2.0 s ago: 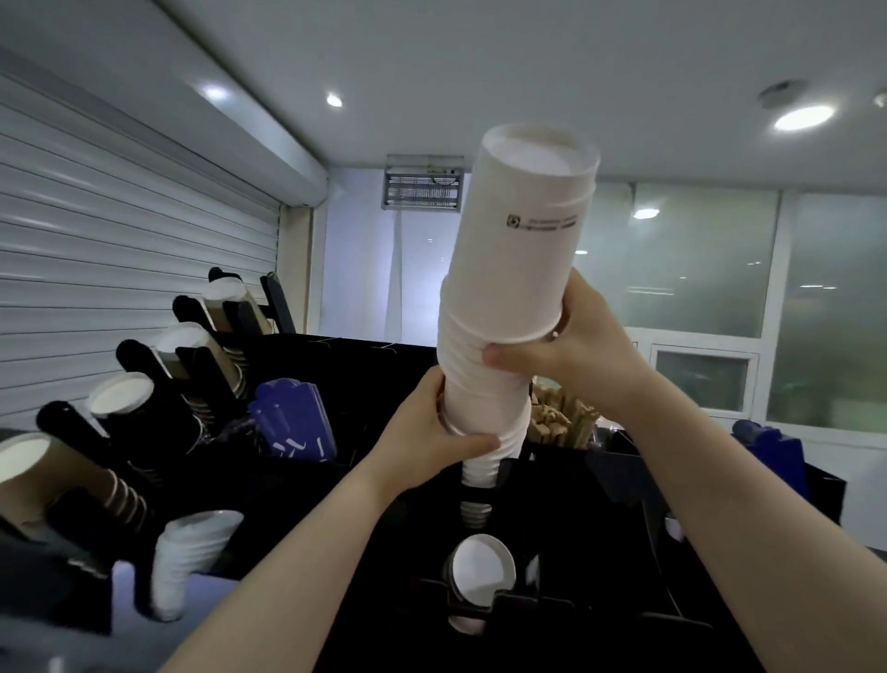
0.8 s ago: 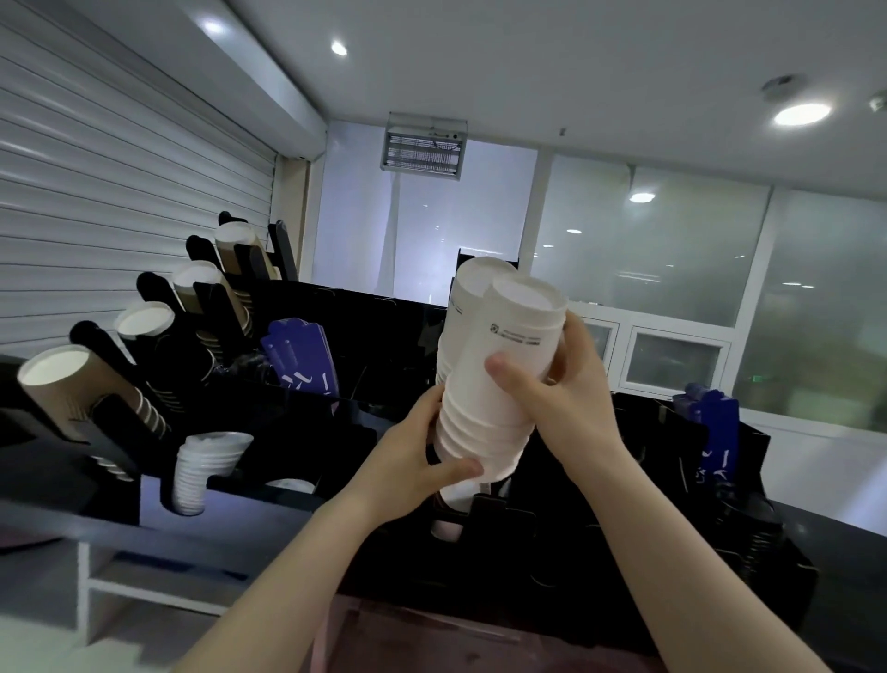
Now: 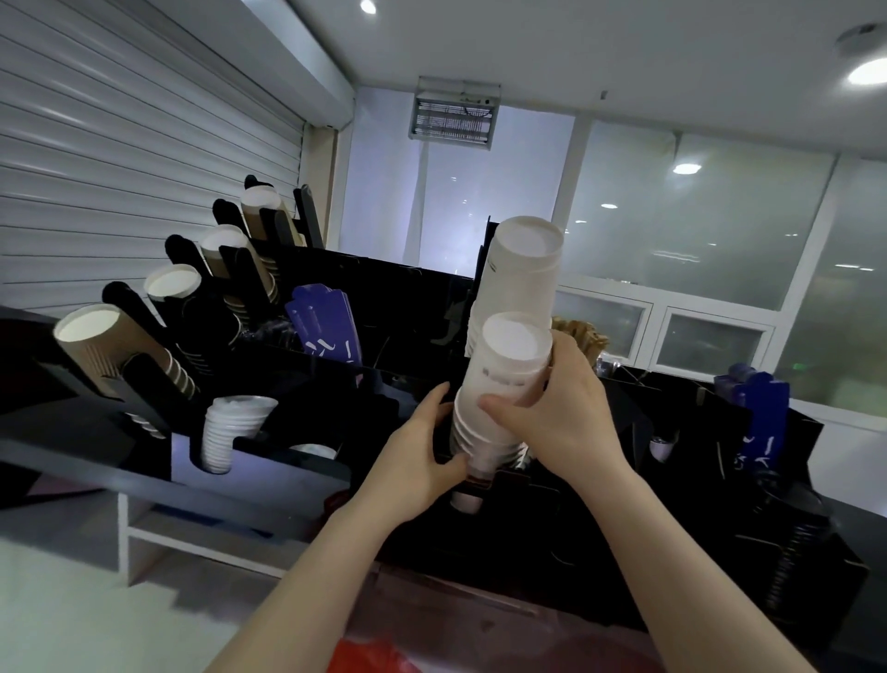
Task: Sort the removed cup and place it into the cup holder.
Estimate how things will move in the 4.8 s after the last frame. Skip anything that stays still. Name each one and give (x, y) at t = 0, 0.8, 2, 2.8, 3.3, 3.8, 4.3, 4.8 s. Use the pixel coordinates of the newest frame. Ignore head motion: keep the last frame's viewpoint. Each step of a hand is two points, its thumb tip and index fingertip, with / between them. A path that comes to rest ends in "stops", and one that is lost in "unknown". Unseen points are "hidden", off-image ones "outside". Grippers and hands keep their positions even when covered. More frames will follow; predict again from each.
stack of white paper cups: (502, 393) (486, 429) (488, 436) stops
stack of white paper cups: (517, 278) (517, 278) (522, 277) (587, 134) (548, 177) (517, 214) (516, 247) (512, 253)
left hand: (475, 455)/(450, 381) (474, 450)/(452, 382) (511, 365)/(488, 307) (554, 229)/(550, 170) (521, 279)/(496, 230) (506, 290)/(489, 233) (503, 289)/(489, 236) (501, 283)/(489, 235)
right hand: (479, 401)/(522, 333) (480, 429)/(489, 400) (499, 369)/(517, 300) (569, 151)/(639, 46) (541, 188)/(594, 121) (512, 229)/(543, 175) (512, 264)/(522, 206) (529, 270)/(506, 252)

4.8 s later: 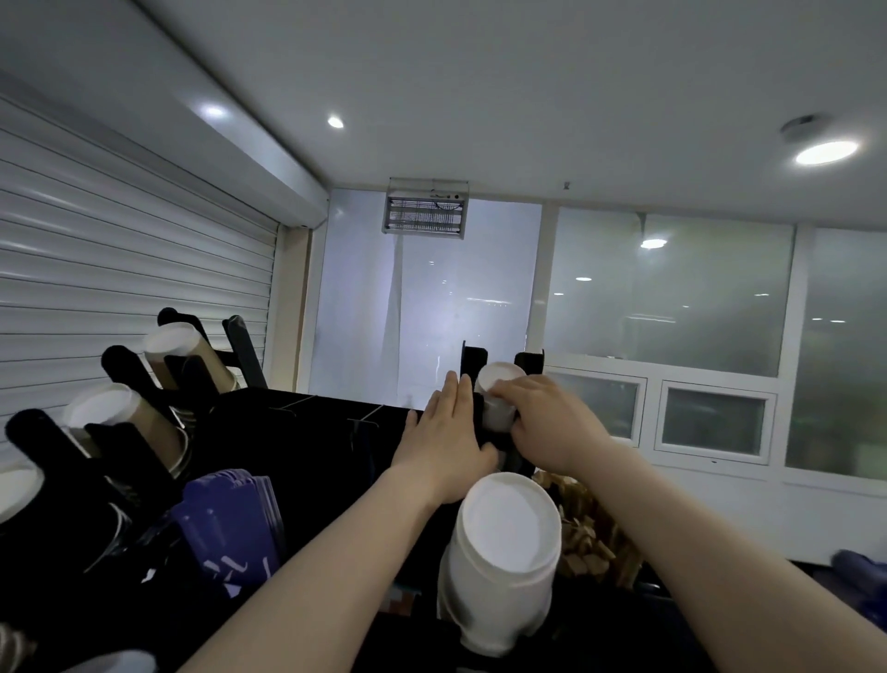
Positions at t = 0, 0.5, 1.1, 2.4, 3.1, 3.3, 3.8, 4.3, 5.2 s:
stack of white paper cups: (500, 558) (500, 558) (493, 536) (535, 495) (518, 397) (515, 404) (493, 427) (496, 466) (497, 478)
left hand: (486, 439)/(465, 371) (448, 498)/(460, 503) (484, 622)/(482, 585) (483, 513)/(487, 524) (539, 552)/(488, 431) (539, 559)/(468, 419) (535, 564)/(457, 426) (536, 565)/(461, 430) (460, 528)/(462, 587)
right hand: (522, 418)/(489, 390) (562, 522)/(532, 486) (485, 669)/(518, 568) (502, 551)/(516, 492) (496, 416)/(574, 301) (498, 405)/(554, 313) (483, 435)/(513, 358) (524, 467)/(496, 475) (549, 562)/(537, 605)

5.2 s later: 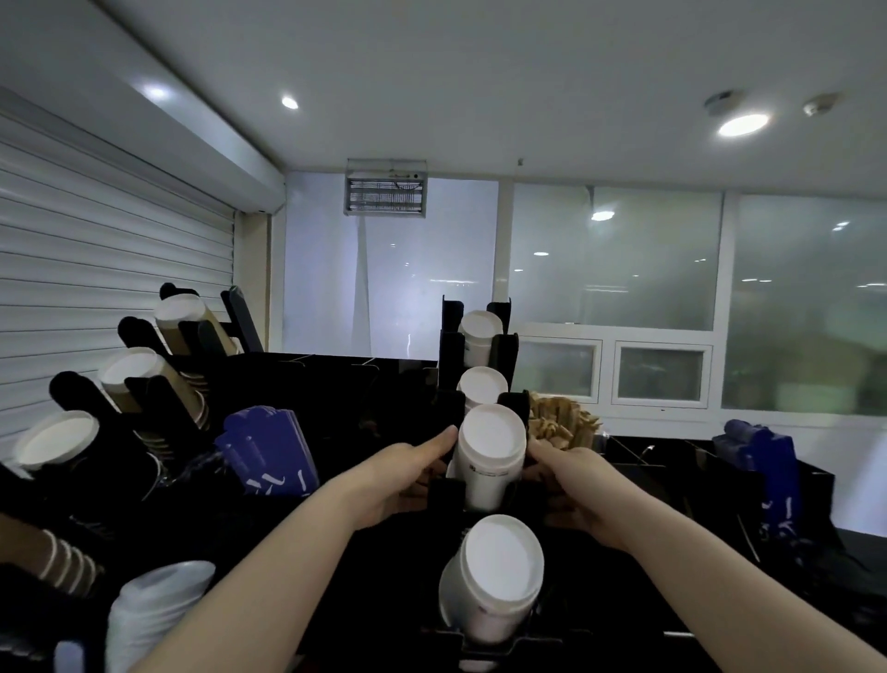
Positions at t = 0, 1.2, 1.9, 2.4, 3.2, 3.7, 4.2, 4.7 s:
single white paper cup: hidden hidden hidden hidden outside (608, 479) (492, 342) (479, 365)
left hand: (457, 423)/(460, 473) (484, 410)/(502, 417) (484, 478)/(514, 457) outside outside (482, 561)/(433, 439) (532, 489)/(479, 398) (528, 493)/(470, 402)
right hand: (525, 443)/(517, 476) (484, 394)/(460, 390) (507, 488)/(484, 472) outside outside (596, 485)/(699, 404) (486, 351)/(522, 275) (481, 387)/(486, 313)

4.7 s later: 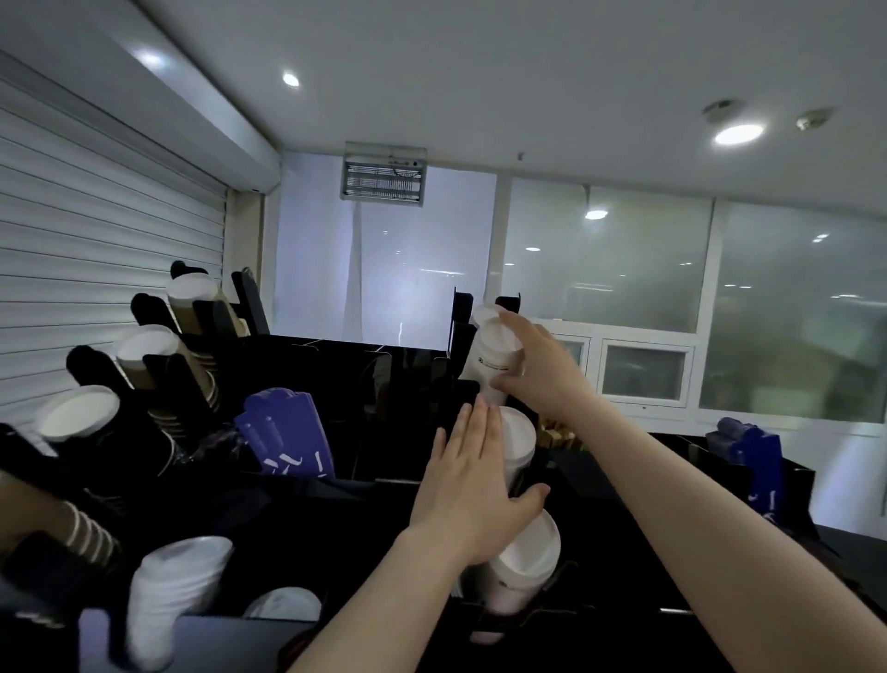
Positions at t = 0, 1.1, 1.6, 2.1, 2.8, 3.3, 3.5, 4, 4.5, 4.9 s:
small stack of black lids: hidden hidden hidden hidden (802, 554) (802, 554) (803, 556) (824, 520) (716, 572) (705, 618)
left hand: (543, 479)/(488, 392) (540, 474)/(489, 395) (496, 501)/(465, 408) (488, 632)/(482, 509) outside/(719, 570) (771, 666)/(707, 563) (760, 666)/(702, 562) (758, 668)/(702, 559) outside/(683, 578) (720, 669)/(680, 572)
right hand: (494, 378)/(501, 307) (518, 393)/(490, 359) (511, 457)/(488, 428) (529, 618)/(522, 537) outside/(811, 596) (834, 615)/(798, 535) (835, 609)/(797, 542) (865, 579)/(855, 512) (730, 618)/(717, 554) outside/(705, 634)

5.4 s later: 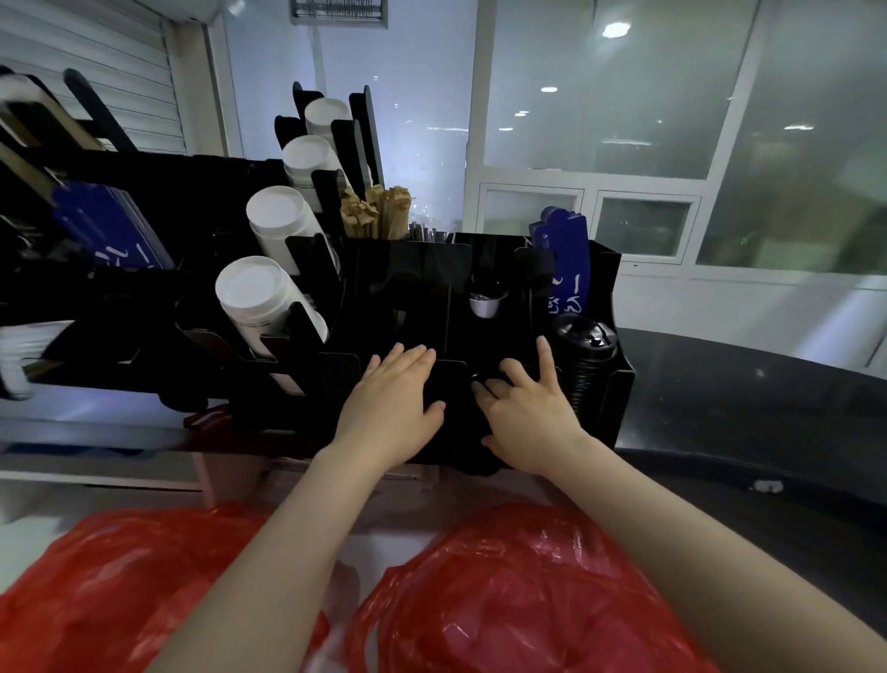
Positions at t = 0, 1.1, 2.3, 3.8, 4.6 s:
thick stack of black lids: (582, 347) (586, 334) (581, 341) (584, 307) (250, 456)
left hand: (444, 391)/(434, 331) (439, 395)/(429, 334) (438, 394)/(429, 334) (456, 396)/(440, 330) (324, 440)/(335, 423)
right hand: (483, 436)/(476, 373) (585, 358)/(588, 317) (575, 348)/(574, 312) (551, 343)/(570, 269) (299, 509)/(328, 365)

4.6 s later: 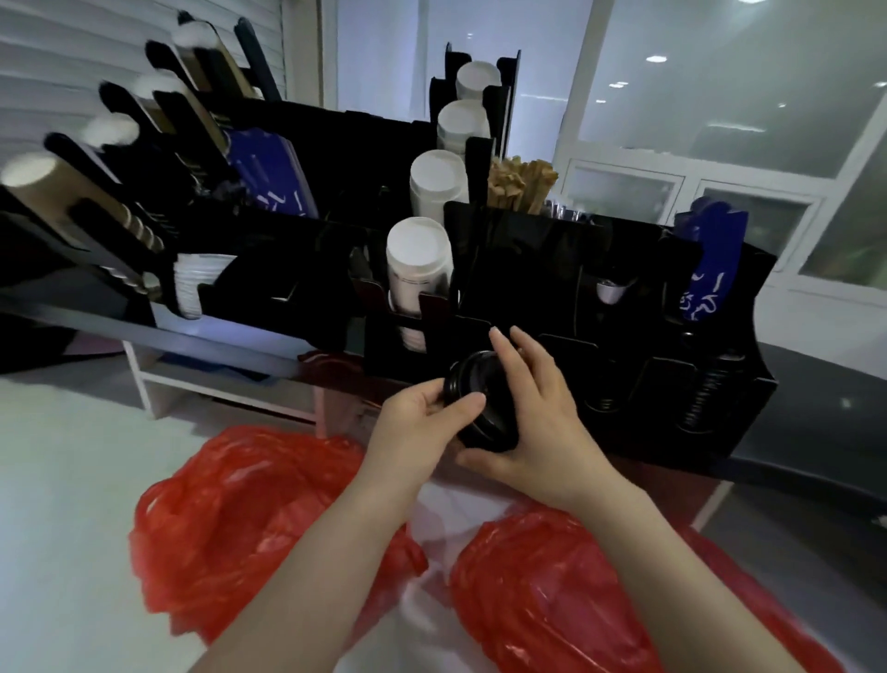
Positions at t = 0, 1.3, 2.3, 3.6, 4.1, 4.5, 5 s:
thick stack of black lids: (484, 401) (522, 300) (530, 301) (619, 274) (623, 277) (620, 272) (515, 307)
left hand: (479, 397)/(487, 383) (436, 391)/(444, 365) (436, 405)/(450, 389) (499, 335)/(502, 334) (495, 324)/(490, 327) (504, 377)/(520, 342) (429, 476)/(449, 418)
right hand: (455, 454)/(490, 330) (517, 323)/(527, 277) (516, 321)/(537, 281) (600, 297)/(627, 261) (603, 300)/(631, 264) (602, 296)/(629, 260) (507, 332)/(515, 286)

